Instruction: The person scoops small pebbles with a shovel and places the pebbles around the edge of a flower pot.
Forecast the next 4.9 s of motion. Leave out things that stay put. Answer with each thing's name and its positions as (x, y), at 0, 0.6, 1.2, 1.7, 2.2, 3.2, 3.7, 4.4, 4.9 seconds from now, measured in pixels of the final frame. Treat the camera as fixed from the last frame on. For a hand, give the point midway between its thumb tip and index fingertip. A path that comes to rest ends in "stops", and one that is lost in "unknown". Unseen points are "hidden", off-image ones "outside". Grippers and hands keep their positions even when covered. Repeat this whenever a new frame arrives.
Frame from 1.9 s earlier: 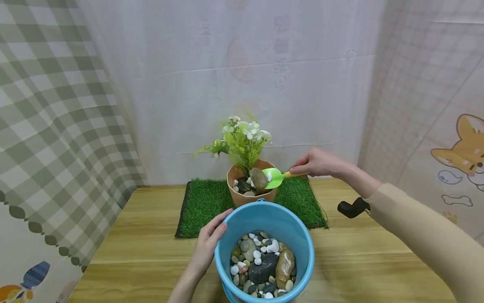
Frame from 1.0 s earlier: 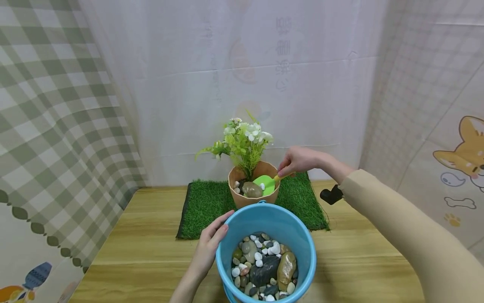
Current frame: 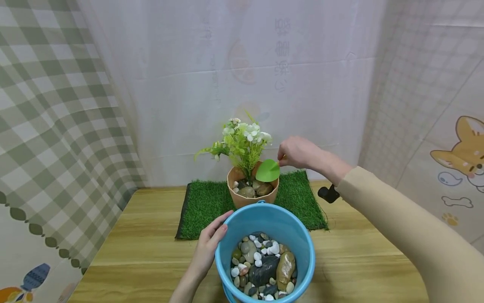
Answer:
green shovel with yellow handle: (270, 169) (273, 172) (272, 206) (267, 234) (260, 250) (254, 261) (260, 257) stops
right hand: (276, 167) (284, 171) (286, 206) (280, 238) (279, 254) (270, 266) (269, 258) (269, 263) (270, 258)

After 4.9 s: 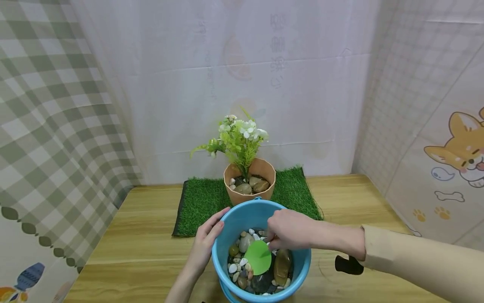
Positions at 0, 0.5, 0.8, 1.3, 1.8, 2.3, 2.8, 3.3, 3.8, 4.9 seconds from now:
green shovel with yellow handle: (259, 255) (261, 256) (262, 257) (255, 261) (260, 266) (262, 262) (264, 250) (271, 236) (278, 212) (285, 167)
scoopful of small pebbles: hidden hidden hidden (243, 276) (249, 282) (247, 279) (241, 263) (247, 241) (254, 214) (268, 166)

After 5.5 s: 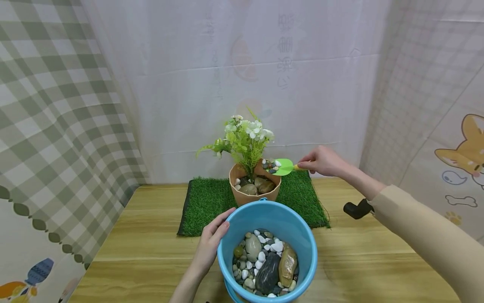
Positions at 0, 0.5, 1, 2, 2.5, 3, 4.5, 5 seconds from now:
green shovel with yellow handle: (287, 167) (286, 164) (285, 163) (276, 162) (278, 163) (285, 166) (335, 222) (343, 242)
right hand: (296, 167) (295, 164) (293, 163) (288, 165) (291, 168) (298, 173) (350, 231) (358, 251)

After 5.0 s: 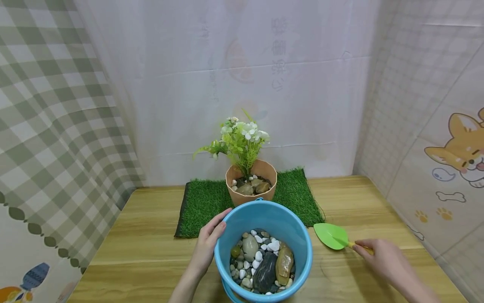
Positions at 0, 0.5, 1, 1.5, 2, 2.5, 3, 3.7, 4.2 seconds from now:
green shovel with yellow handle: (337, 239) (335, 244) (336, 246) (336, 247) stops
right hand: (353, 248) (351, 267) (344, 275) (340, 280) (339, 279) (327, 239) (290, 185) (268, 172) (270, 174)

